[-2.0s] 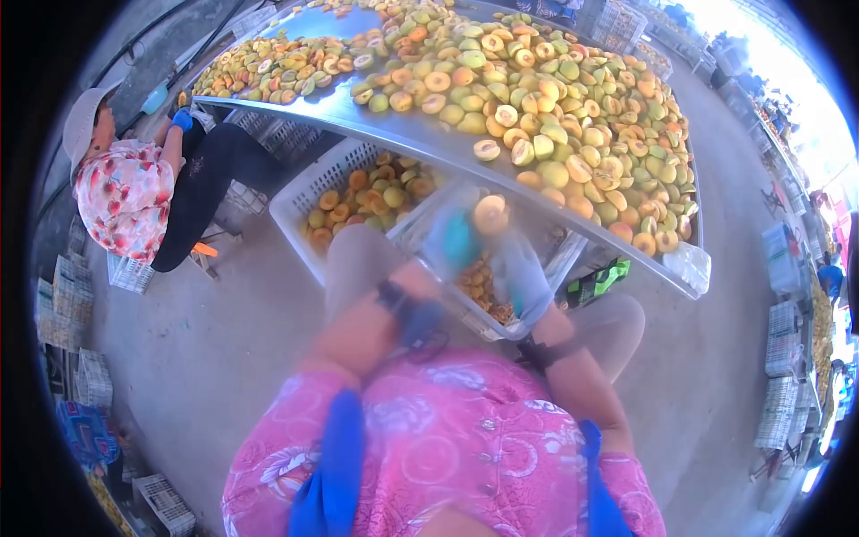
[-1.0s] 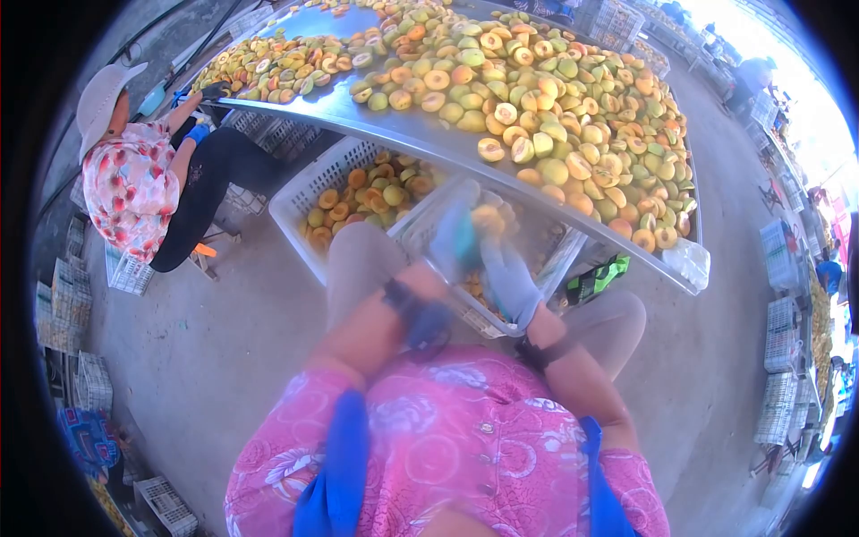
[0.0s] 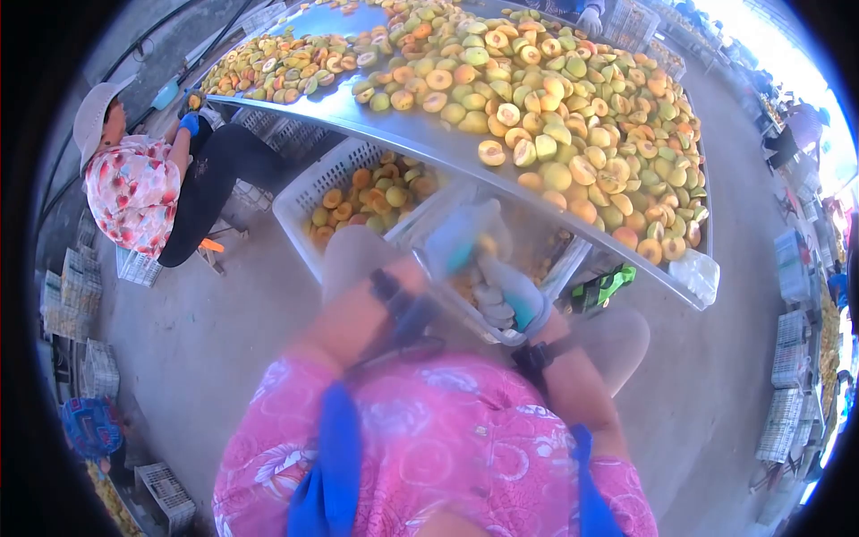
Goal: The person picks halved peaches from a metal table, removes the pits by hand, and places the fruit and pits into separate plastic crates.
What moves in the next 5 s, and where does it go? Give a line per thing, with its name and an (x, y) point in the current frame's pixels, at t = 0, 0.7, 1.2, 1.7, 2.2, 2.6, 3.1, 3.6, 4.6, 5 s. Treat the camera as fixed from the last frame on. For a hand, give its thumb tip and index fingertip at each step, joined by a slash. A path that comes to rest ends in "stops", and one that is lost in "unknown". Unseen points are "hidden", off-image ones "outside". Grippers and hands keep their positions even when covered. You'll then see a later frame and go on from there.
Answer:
yellow peach half: (491, 153) (491, 153) (498, 152) (497, 194) (508, 220) (509, 221) (508, 234) (467, 211) hidden hidden
small metal pitting tool: (476, 273) (517, 234) hidden hidden hidden hidden hidden (484, 250) (527, 237) (545, 235)
left hand: (493, 206)/(501, 238) (423, 162)/(429, 161) (499, 160)/(494, 140) (483, 170)/(502, 176) (503, 203)/(516, 204) (498, 194)/(515, 209) (512, 202)/(521, 227) (453, 174)/(473, 195) (519, 179)/(516, 161) (516, 170)/(496, 143)
right hand: (488, 255)/(480, 276) (521, 243)/(507, 255) (507, 245)/(477, 247) (522, 238)/(509, 248) (525, 233)/(507, 237) (518, 238)/(500, 251) (509, 253)/(493, 266) (507, 252)/(492, 270) (540, 244)/(521, 251) (558, 251)/(541, 260)

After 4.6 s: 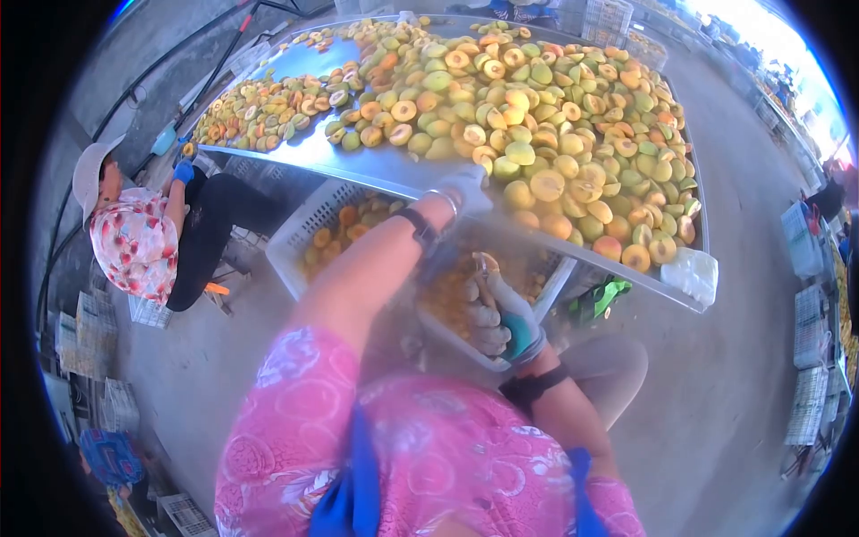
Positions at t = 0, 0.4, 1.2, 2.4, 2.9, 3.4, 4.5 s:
orange peach half: hidden hidden (479, 241) (465, 253) (458, 271) hidden hidden
pale yellow peach half: (483, 158) (483, 158) (483, 158) (483, 158) (483, 158) (483, 158) (452, 244)
left hand: (487, 202)/(483, 184) (479, 194)/(458, 169) (455, 232)/(465, 224) (441, 225)/(471, 241) (452, 236)/(468, 272) (418, 185)/(408, 172) (451, 216)/(471, 215)
right hand: (498, 273)/(476, 283) (510, 280)/(489, 292) (473, 260)/(469, 264) (462, 273)/(453, 286) (459, 283)/(451, 305) (478, 269)/(458, 283) (480, 253)/(467, 262)

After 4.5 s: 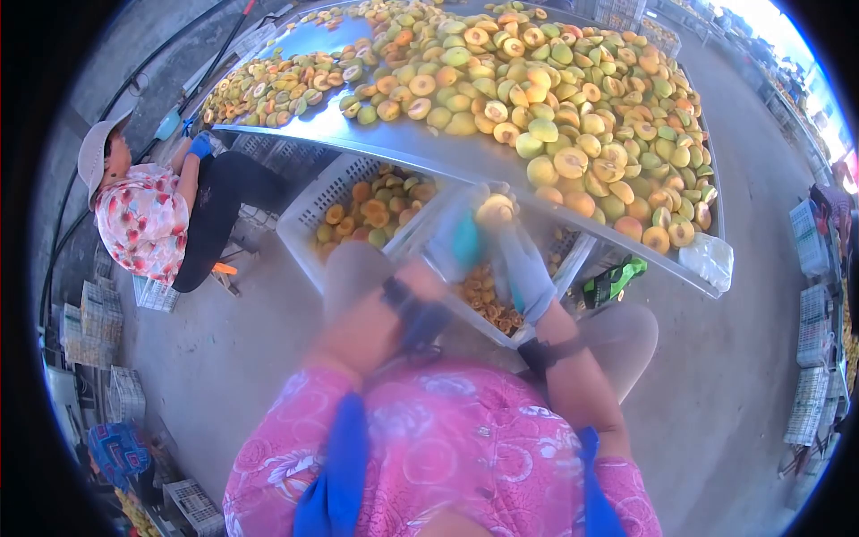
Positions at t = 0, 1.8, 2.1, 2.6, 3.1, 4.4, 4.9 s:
left hand: (478, 189)/(498, 189) (412, 178)/(411, 171) (451, 150)/(450, 138) (480, 148)/(472, 146) (477, 146)/(467, 119) (469, 138)/(466, 125) (473, 136)/(467, 122)
right hand: (508, 226)/(493, 235) (484, 307)/(477, 299) (506, 187)/(514, 184) (523, 65)/(526, 63) (517, 87)/(519, 86) (499, 98)/(499, 95) (468, 82)/(468, 62)

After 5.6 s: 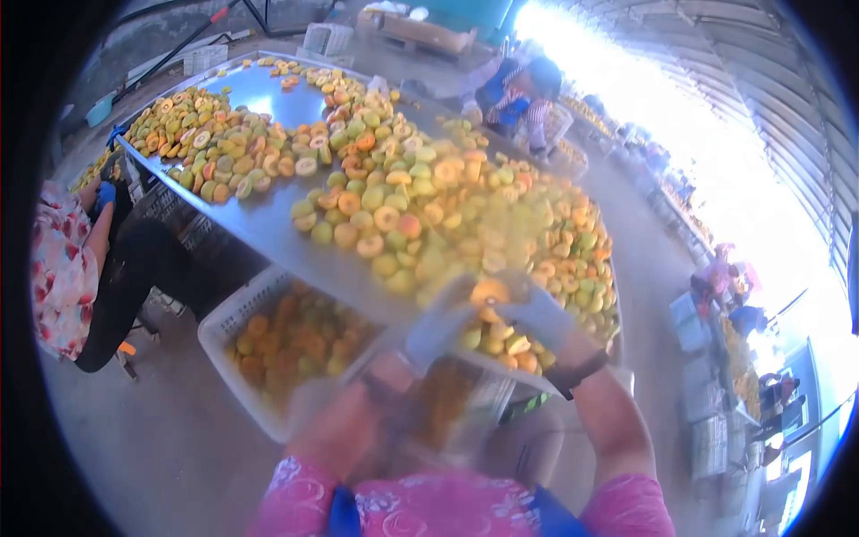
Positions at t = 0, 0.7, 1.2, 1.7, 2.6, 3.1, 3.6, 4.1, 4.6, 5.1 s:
large orange peach half: (489, 297) (448, 379) (452, 402) (458, 398) (465, 396) (461, 395) (468, 393) (473, 408) (469, 408) (456, 398)
left hand: (471, 307)/(468, 280) (454, 385)/(451, 370) (458, 405)/(460, 390) (438, 384)/(461, 383) (451, 380)/(465, 382) (446, 370)/(468, 381) (462, 378)/(461, 374) (477, 379)/(480, 393) (476, 379)/(477, 399) (454, 374)/(459, 384)
right hand: (497, 310)/(492, 283) (486, 404)/(489, 384) (460, 424)/(462, 412) (457, 421)/(452, 404) (462, 418)/(455, 405) (467, 418)/(454, 426) (470, 414)/(449, 415) (468, 426)/(452, 433) (474, 426)/(463, 435) (479, 425)/(471, 440)

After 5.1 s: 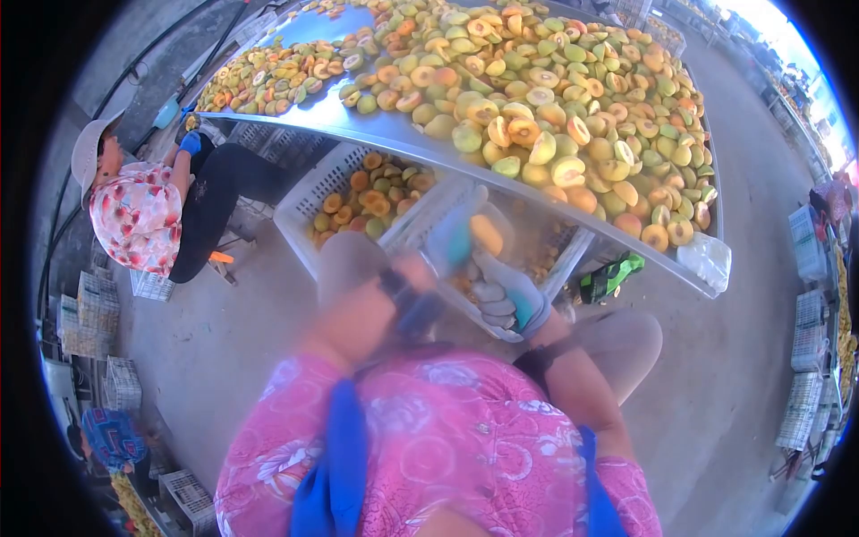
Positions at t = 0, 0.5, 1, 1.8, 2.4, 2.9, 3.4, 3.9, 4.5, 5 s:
yellow-green peach half: (466, 138) (466, 138) (474, 164) (489, 212) (494, 220) (493, 228) (483, 227) hidden hidden hidden
golden peach half: (498, 132) (498, 132) (498, 132) (498, 132) (498, 132) (498, 132) (498, 132) (487, 156) (472, 190) (491, 214)
left hand: (479, 203)/(493, 219) (393, 143)/(390, 139) (476, 136)/(466, 126) (478, 195)/(495, 190) (482, 178)/(504, 202) (485, 181)/(503, 210) (468, 183)/(489, 206) (505, 129)/(489, 119) (482, 188)/(490, 180) (497, 219)/(499, 201)
right hand: (488, 254)/(476, 272) (505, 243)/(494, 256) (506, 233)/(492, 249) (501, 233)/(491, 239) (498, 242)/(485, 245) (495, 253)/(482, 258) (497, 248)/(483, 272) (510, 236)/(495, 248) (505, 234)/(487, 240) (500, 233)/(489, 242)

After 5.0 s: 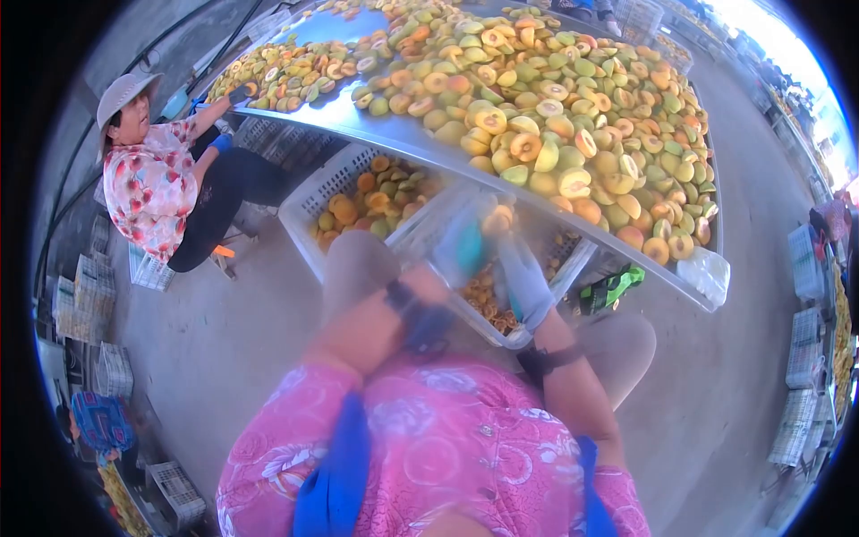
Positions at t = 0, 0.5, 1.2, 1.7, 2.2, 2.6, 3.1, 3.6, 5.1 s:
golden peach half: (498, 219) (501, 224) (494, 235) (486, 232) hidden hidden hidden hidden hidden
deep orange peach half: (526, 146) (526, 146) (526, 146) (526, 146) (526, 146) (518, 137) (501, 200) (502, 218) hidden
small metal pitting tool: hidden hidden hidden hidden (499, 236) (521, 240) hidden hidden hidden
left hand: (504, 224)/(506, 206) (491, 197)/(507, 206) (470, 214)/(480, 215) (481, 210)/(494, 232) (506, 151)/(499, 129) (520, 148)/(513, 122) (481, 184)/(491, 189) (480, 206)/(491, 201) (436, 136)/(435, 130)
right hand: (507, 236)/(495, 246) (511, 236)/(494, 255) (502, 250)/(494, 269) (499, 255)/(487, 276) (509, 243)/(497, 256) (522, 239)/(504, 251) (515, 232)/(502, 238) (515, 233)/(503, 244) (518, 241)/(501, 246)

